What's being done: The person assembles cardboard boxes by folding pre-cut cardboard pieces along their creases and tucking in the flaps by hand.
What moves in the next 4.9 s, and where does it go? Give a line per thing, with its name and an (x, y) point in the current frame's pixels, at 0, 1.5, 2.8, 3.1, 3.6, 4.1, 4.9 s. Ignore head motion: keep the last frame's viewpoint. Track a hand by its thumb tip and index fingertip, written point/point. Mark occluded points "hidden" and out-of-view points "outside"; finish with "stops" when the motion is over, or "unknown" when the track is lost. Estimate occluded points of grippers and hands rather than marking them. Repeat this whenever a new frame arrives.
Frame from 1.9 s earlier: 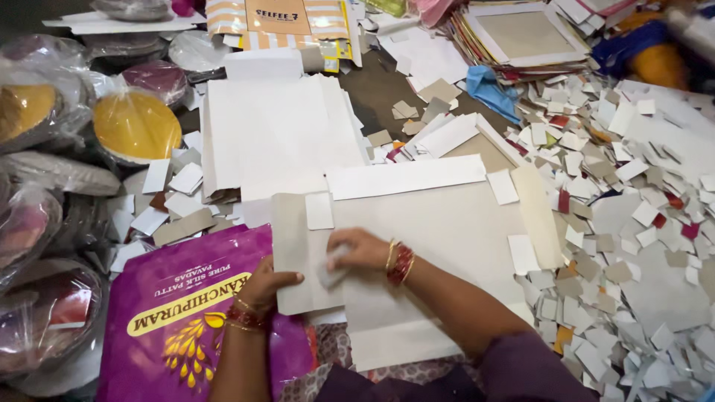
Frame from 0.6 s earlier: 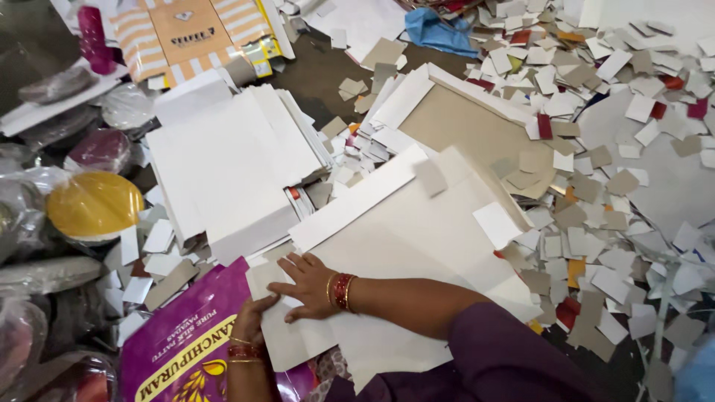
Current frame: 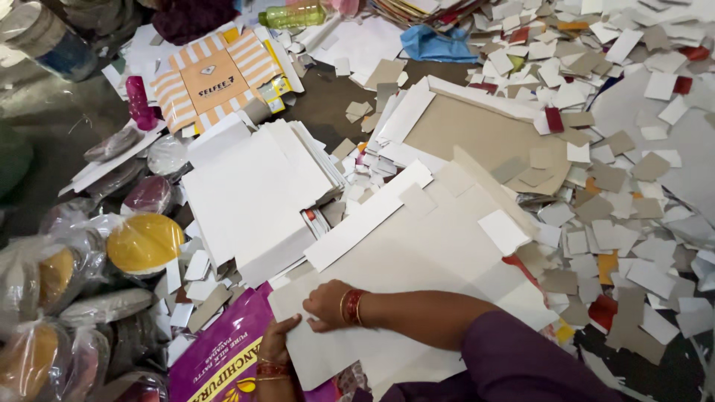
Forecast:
white flat cardboard box blank: (413, 268) (406, 291) (403, 302) (397, 289) (402, 302) (400, 298) (409, 294)
right hand: (312, 322)/(320, 309) (395, 208)/(410, 188) (388, 206)/(411, 203) (419, 191)/(444, 188) (436, 208)/(449, 200) (448, 198)/(461, 181) (436, 191)/(435, 189)

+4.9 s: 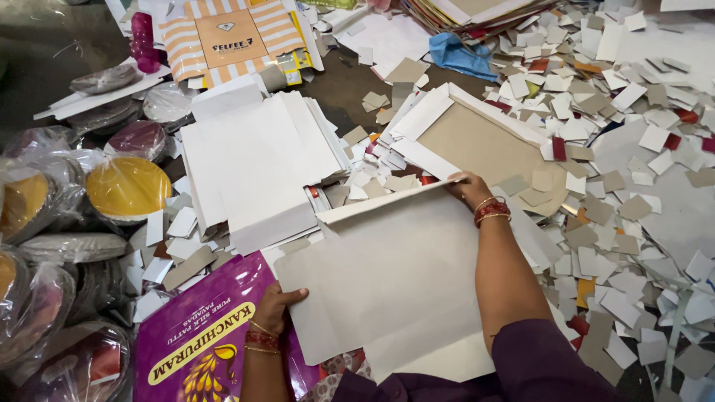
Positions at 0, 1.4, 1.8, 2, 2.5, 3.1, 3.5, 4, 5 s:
white flat cardboard box blank: (413, 274) (412, 277) (406, 293) (407, 295) (414, 302) (416, 300) (406, 294) (399, 302) (385, 313)
left hand: (305, 291)/(306, 283) (285, 298)/(288, 280) (287, 301)/(289, 286) (286, 302)/(288, 286) (289, 300)/(291, 283) (291, 299)/(295, 283) (287, 300)/(292, 284) (280, 297)/(286, 282) (273, 292)/(282, 276)
right hand: (449, 181)/(448, 180) (442, 180)/(452, 190) (453, 210)/(469, 220) (468, 211)/(481, 227) (481, 222)/(483, 232) (563, 222)/(565, 211) (531, 271)/(536, 238) (550, 297)/(553, 305) (521, 316)/(493, 297)

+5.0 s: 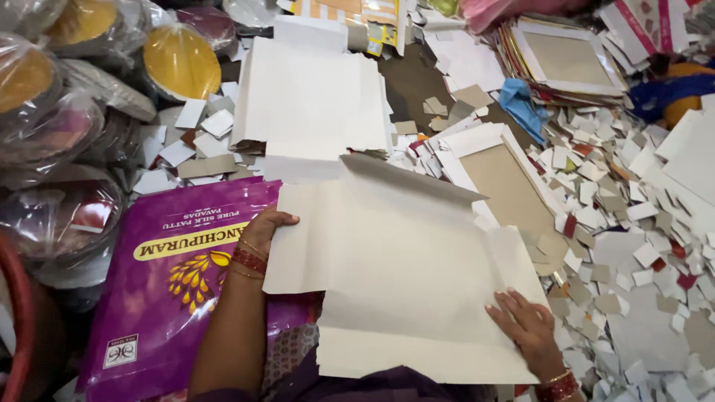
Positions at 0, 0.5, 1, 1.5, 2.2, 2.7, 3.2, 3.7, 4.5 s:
white flat cardboard box blank: (408, 274) (462, 124) (342, 134) (329, 137) (301, 100) (315, 99) (305, 98) (298, 101) (298, 101)
left hand: (294, 219)/(304, 209) (264, 187)/(285, 187) (258, 188)/(276, 175) (259, 190)/(265, 176) (290, 188)/(282, 177) (292, 200)/(279, 196) (301, 203)/(286, 196) (303, 205)/(287, 199) (306, 211)/(299, 204)
right hand: (503, 326)/(489, 302) (556, 176)/(559, 162) (421, 167)/(435, 151) (427, 170)/(428, 172) (348, 151)/(354, 148) (342, 158)/(363, 143) (331, 161)/(349, 141) (415, 155)/(420, 149) (503, 190)/(505, 181)

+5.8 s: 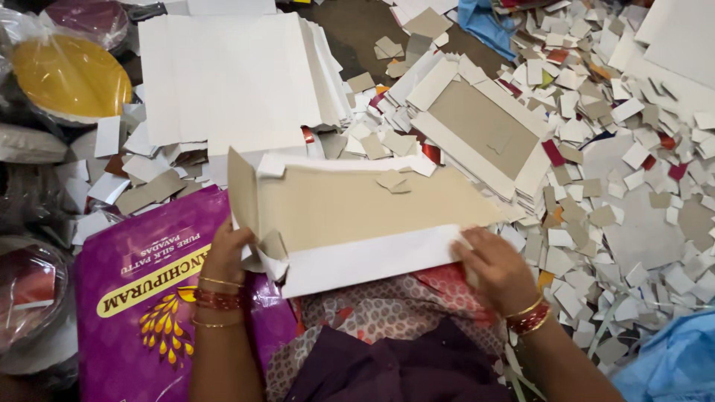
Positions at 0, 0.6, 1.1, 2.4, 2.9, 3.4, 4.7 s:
tan box blank with white flaps: (369, 218) (345, 209) (342, 205) (375, 196) (372, 196) (371, 196) (361, 228)
small bunch of cardboard corner offcuts: (273, 259) (264, 251) (264, 260) (254, 215) (259, 219) (253, 221) hidden
small bunch of cardboard corner offcuts: (271, 166) (258, 150) (258, 153) (273, 149) hidden hidden (253, 217)
left hand: (252, 235)/(256, 218) (242, 238)/(239, 201) (249, 234)/(246, 205) (264, 220)/(261, 210) (266, 222)/(264, 215) (258, 221)/(262, 215) (251, 237)/(232, 189)
right hand: (464, 264)/(459, 250) (308, 244)/(292, 223) (267, 263)/(271, 253) (273, 227)/(276, 224) (275, 242)/(267, 234) (273, 246)/(268, 239) (327, 302)/(309, 286)

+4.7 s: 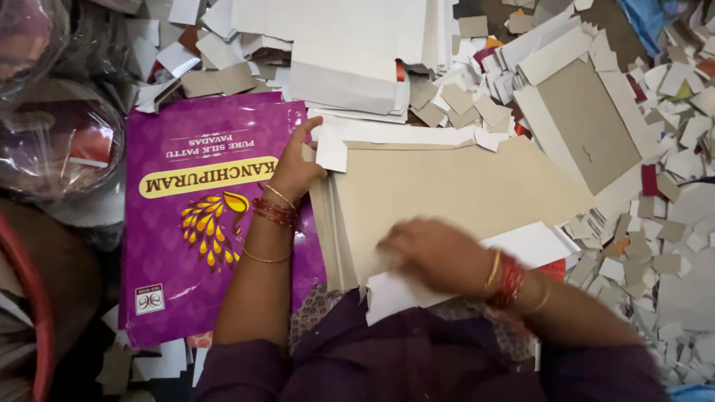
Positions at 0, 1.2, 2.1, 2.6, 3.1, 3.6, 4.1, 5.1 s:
tan box blank with white flaps: (441, 207) (449, 202) (454, 215) (459, 216) (464, 216) (455, 219) (453, 219) (409, 212)
small bunch of cardboard corner offcuts: (332, 154) (325, 151) (333, 179) (330, 183) (247, 109) hidden hidden hidden
left hand: (323, 175)/(320, 118) (344, 143)/(337, 122) (347, 162)/(331, 144) (336, 158)/(335, 150) (243, 106)/(238, 100) (341, 150)/(334, 147) (330, 154)/(324, 162) (310, 138)/(307, 135)
right hand: (395, 273)/(381, 250) (368, 140)/(353, 129) (345, 149)/(344, 146) (354, 158)/(346, 152) (365, 154)/(363, 135) (440, 168)/(416, 127) (443, 155)/(420, 125) (464, 135)/(478, 96)

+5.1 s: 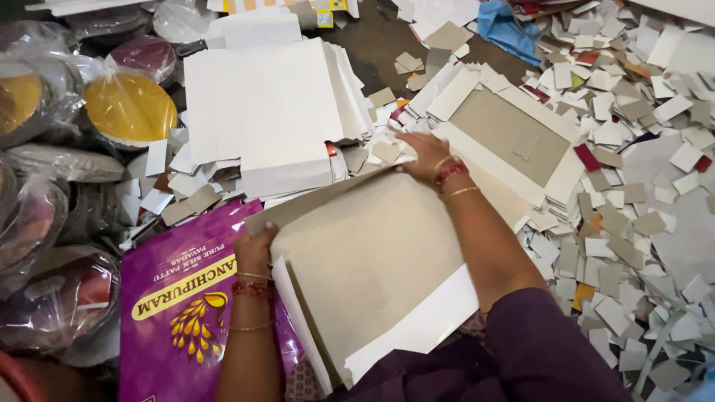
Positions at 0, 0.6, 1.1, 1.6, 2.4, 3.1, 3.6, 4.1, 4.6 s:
tan box blank with white flaps: (380, 257) (373, 254) (368, 252) (374, 252) (378, 248) (371, 267) stops
left hand: (272, 223)/(270, 221) (274, 223)/(273, 227) (268, 225)/(268, 223) (272, 221)/(271, 221) (274, 224)/(272, 221) (266, 229)/(264, 223) (266, 228)/(267, 238) (264, 230)/(265, 229) (266, 227)/(266, 227)
right hand: (403, 175)/(400, 142) (403, 146)/(414, 145) (409, 156)/(412, 133) (416, 147)/(421, 139) (422, 137)/(429, 129) (417, 159)/(414, 150) (474, 133)/(484, 123) (391, 170)/(387, 158) (395, 166)/(397, 163)

